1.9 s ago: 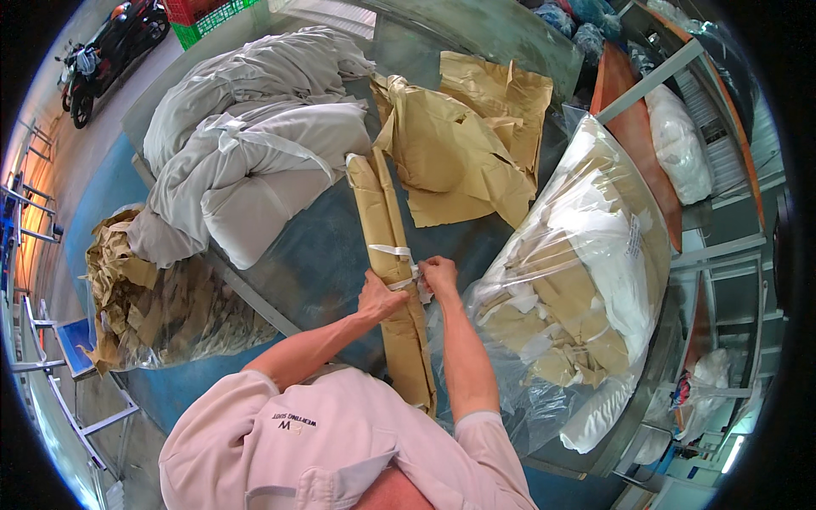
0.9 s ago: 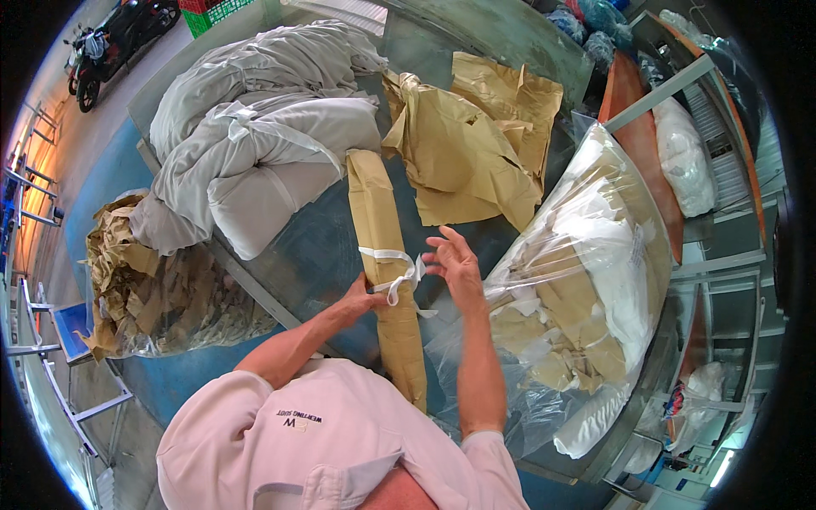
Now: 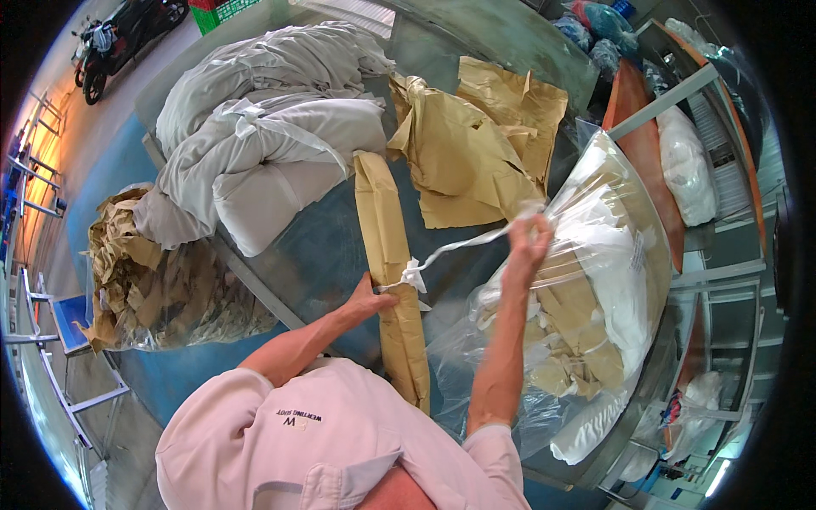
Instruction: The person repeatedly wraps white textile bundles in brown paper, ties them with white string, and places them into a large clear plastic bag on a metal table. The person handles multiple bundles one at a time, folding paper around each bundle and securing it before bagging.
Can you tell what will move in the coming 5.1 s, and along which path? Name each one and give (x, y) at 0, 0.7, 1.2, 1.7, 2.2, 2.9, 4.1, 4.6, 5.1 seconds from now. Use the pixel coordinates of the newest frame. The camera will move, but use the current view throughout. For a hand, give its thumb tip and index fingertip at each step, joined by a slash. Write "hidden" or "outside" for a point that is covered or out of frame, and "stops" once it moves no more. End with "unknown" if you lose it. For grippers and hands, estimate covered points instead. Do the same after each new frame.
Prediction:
white fabric bundle: hidden hidden hidden hidden hidden hidden (383, 321) (401, 309) (419, 297)
brown paper sheet: (393, 278) (400, 278) (407, 282) (407, 282) (407, 282) (417, 280) (414, 281) (426, 276) (494, 255)
white string with tag: (431, 259) (428, 279) (435, 283) (438, 277) (362, 273) (335, 252) stops
left hand: (398, 298)/(383, 273) (397, 298)/(375, 274) (412, 295)/(411, 293) (404, 301)/(403, 305) (299, 225)/(296, 217) (400, 314)/(425, 308) (387, 295)/(382, 296) (396, 301)/(393, 299) (402, 301)/(399, 302)
right hand: (517, 221)/(523, 218) (461, 279)/(459, 280) (474, 276)/(474, 275) (482, 269)/(483, 269) (464, 271)/(483, 263) (451, 299)/(461, 294) (454, 306)/(456, 306) (499, 308)/(500, 306) (582, 280)/(585, 282)

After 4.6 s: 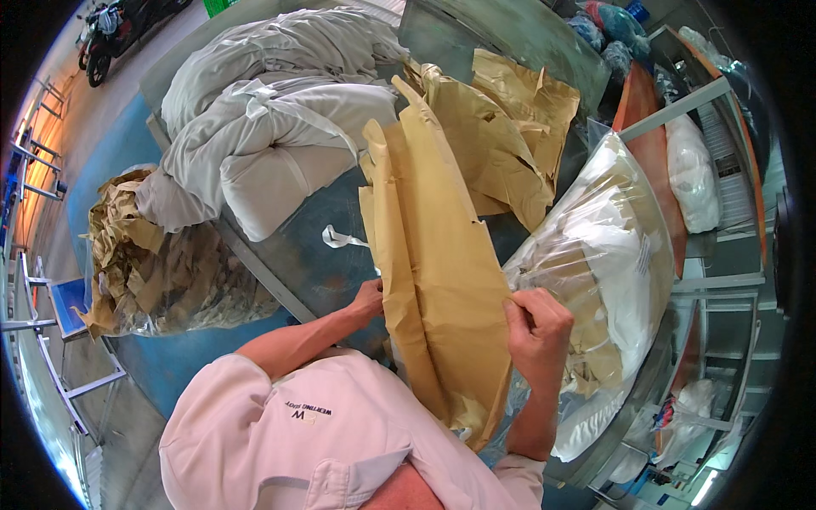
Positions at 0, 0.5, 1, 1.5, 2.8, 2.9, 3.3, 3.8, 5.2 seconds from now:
white fabric bundle: (407, 299) (426, 287) (416, 283) (416, 278) (440, 284) (443, 281) (450, 276) (464, 279) (424, 295)
brown paper sheet: (440, 268) (509, 250) (544, 232) (573, 150) (500, 145) (500, 145) (500, 145) (500, 145) hidden
brown paper sheet: hidden (372, 241) (372, 241) (372, 241) (388, 244) (391, 243) (393, 245) (409, 263) (529, 180)
left hand: (403, 291)/(399, 288) (409, 291)/(406, 292) (406, 292)/(405, 292) (408, 290)/(405, 291) (405, 287)/(406, 293) (407, 288)/(407, 294) (418, 287)/(411, 293) (431, 281)/(423, 290) (388, 279)/(390, 288)
right hand: (512, 303)/(514, 301) (595, 280)/(598, 282) (667, 242)/(664, 249) (673, 128)/(671, 133) (470, 277)/(477, 269) (474, 274)/(482, 266) (427, 296)/(441, 279) (421, 311)/(433, 304) (626, 182)/(636, 160)

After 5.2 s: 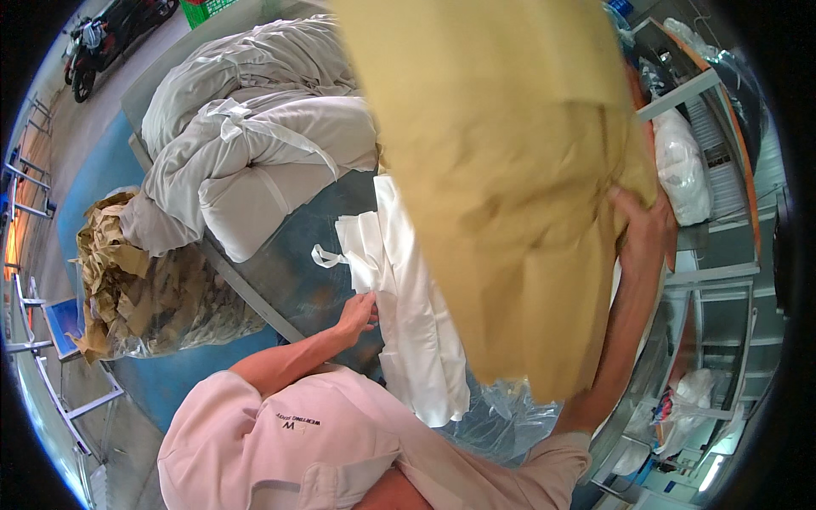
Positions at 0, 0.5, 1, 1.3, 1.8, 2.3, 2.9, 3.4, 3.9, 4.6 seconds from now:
white fabric bundle: (411, 306) (413, 293) (409, 295) (409, 295) (409, 295) (409, 295) (399, 284) stops
brown paper sheet: (510, 191) (518, 152) (496, 148) stops
white string with tag: (329, 258) (329, 258) (339, 261) (346, 307) (348, 321) (461, 328) (387, 288) (381, 305) (403, 313) (408, 303)
left hand: (373, 293)/(376, 301) (377, 302)/(371, 302) (328, 266)/(329, 257) (319, 328)/(320, 326) (295, 357)/(297, 354) (325, 335)/(323, 334) (376, 267)/(378, 275) (391, 284)/(400, 278) (393, 318)/(391, 321) (403, 303)/(406, 299)
right hand: (612, 192)/(623, 166) (594, 136)/(622, 135) (461, 279)/(468, 276) (457, 290)/(459, 287) (507, 367)/(507, 365) (540, 354)/(539, 349) (407, 293)/(406, 284) (373, 317)/(376, 316) (404, 315)/(406, 315) (418, 314)/(417, 308)

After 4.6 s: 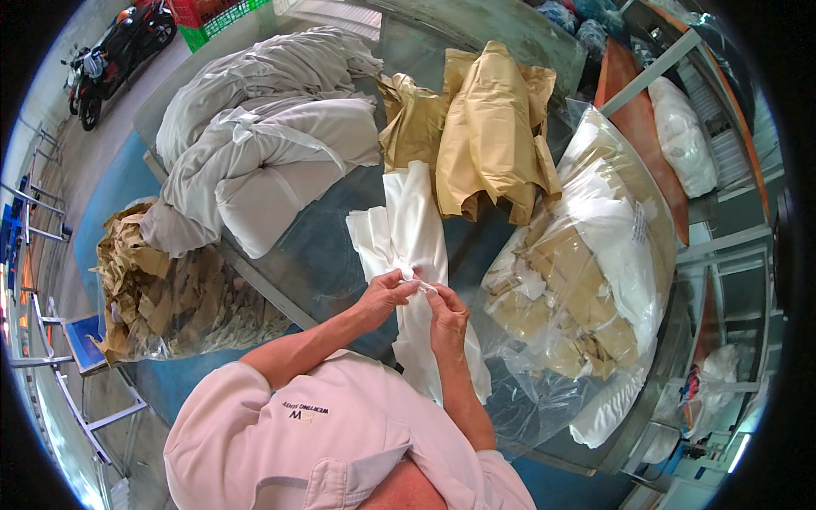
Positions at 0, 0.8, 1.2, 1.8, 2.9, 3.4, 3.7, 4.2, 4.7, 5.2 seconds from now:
white fabric bundle: (416, 280) (416, 283) (417, 288) (408, 271) (410, 275) (411, 275) (404, 273) (400, 282) (434, 324) (668, 386)
white string with tag: (420, 283) (422, 291) (416, 295) (403, 271) (416, 282) (419, 285) (416, 281) (415, 286) (465, 332) (678, 391)
left hand: (414, 284)/(418, 281) (410, 288)/(406, 291) (347, 270)/(346, 276) (400, 262)/(396, 262) (407, 288)/(413, 280) (413, 283)/(416, 283) (395, 272)/(395, 266) (383, 269)/(383, 283) (449, 244)/(480, 251) (651, 383)/(662, 348)
right hand: (430, 293)/(429, 288) (448, 286)/(446, 288) (501, 304)/(496, 307) (410, 286)/(409, 284) (412, 289)/(411, 288) (420, 286)/(426, 285) (427, 295)/(434, 292) (409, 325)/(435, 302) (490, 427)/(511, 380) (660, 444)/(676, 444)

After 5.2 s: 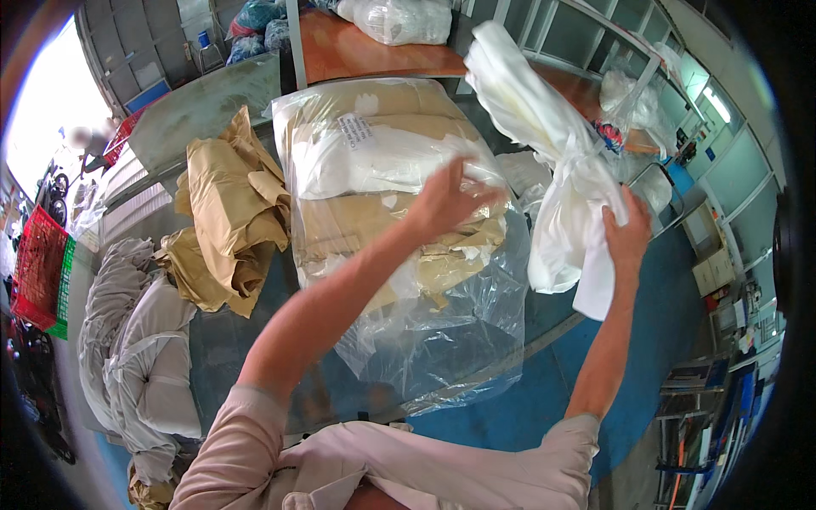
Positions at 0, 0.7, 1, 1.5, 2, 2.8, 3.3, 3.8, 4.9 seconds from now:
white fabric bundle: (570, 166) (550, 229) stops
white string with tag: (574, 159) (539, 199) (539, 199) (539, 199) (539, 199) (539, 199) (539, 199) (539, 199) hidden
large clear plastic bag: (398, 236) (398, 231) (395, 225) (398, 228) (398, 228) (398, 228) (398, 228) (401, 227) (251, 264)
bundle wrapped in torn brown paper: (389, 219) (389, 219) (389, 219) (390, 219) (401, 225) (425, 275) (394, 337) (393, 337) (341, 328)
white string with tag: (431, 212) (431, 212) (431, 212) (431, 212) (431, 212) (410, 285) (396, 328) (395, 328) (373, 343)
left hand: (496, 205)/(477, 169) (374, 328)/(375, 323) (374, 356)/(370, 330) (316, 369)/(309, 354) (308, 375)/(301, 363) (361, 384)/(363, 380) (393, 371)/(392, 363) (390, 368)/(388, 363) (328, 391)/(353, 354)
right hand: (610, 213)/(626, 189) (410, 283)/(399, 266) (441, 202)/(457, 187) (461, 184)/(478, 169) (499, 211)/(505, 202) (465, 360)/(465, 353) (451, 466)/(457, 460) (414, 356)/(412, 340) (345, 413)/(380, 357)

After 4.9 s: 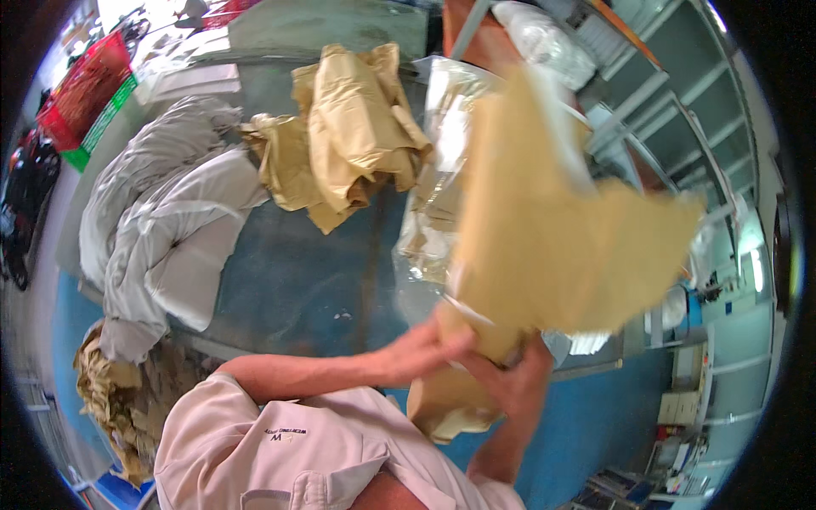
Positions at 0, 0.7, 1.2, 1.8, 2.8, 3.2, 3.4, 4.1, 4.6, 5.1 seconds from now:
bundle wrapped in torn brown paper: (504, 287) (330, 273) (330, 269) (325, 268) (326, 267) (319, 266) (326, 268) stops
white string with tag: (469, 311) (331, 286) (326, 292) (321, 287) (311, 284) (276, 295) (335, 262) (279, 298) (263, 298) (263, 298)
left hand: (467, 337)/(469, 313) (323, 303)/(317, 298) (344, 329)/(352, 316) (349, 323)/(350, 314) (301, 286)/(303, 287) (338, 317)/(325, 280) (338, 304)/(335, 286) (262, 313)/(244, 306) (329, 309)/(314, 296) (304, 285)/(307, 289)
right hand: (461, 363)/(504, 324) (357, 293)/(355, 281) (333, 278)/(332, 269) (324, 273)/(331, 274) (341, 282)/(345, 282) (301, 298)/(306, 308) (387, 276)/(386, 282) (343, 298)/(348, 271) (352, 303)/(355, 289) (299, 320)/(305, 310)

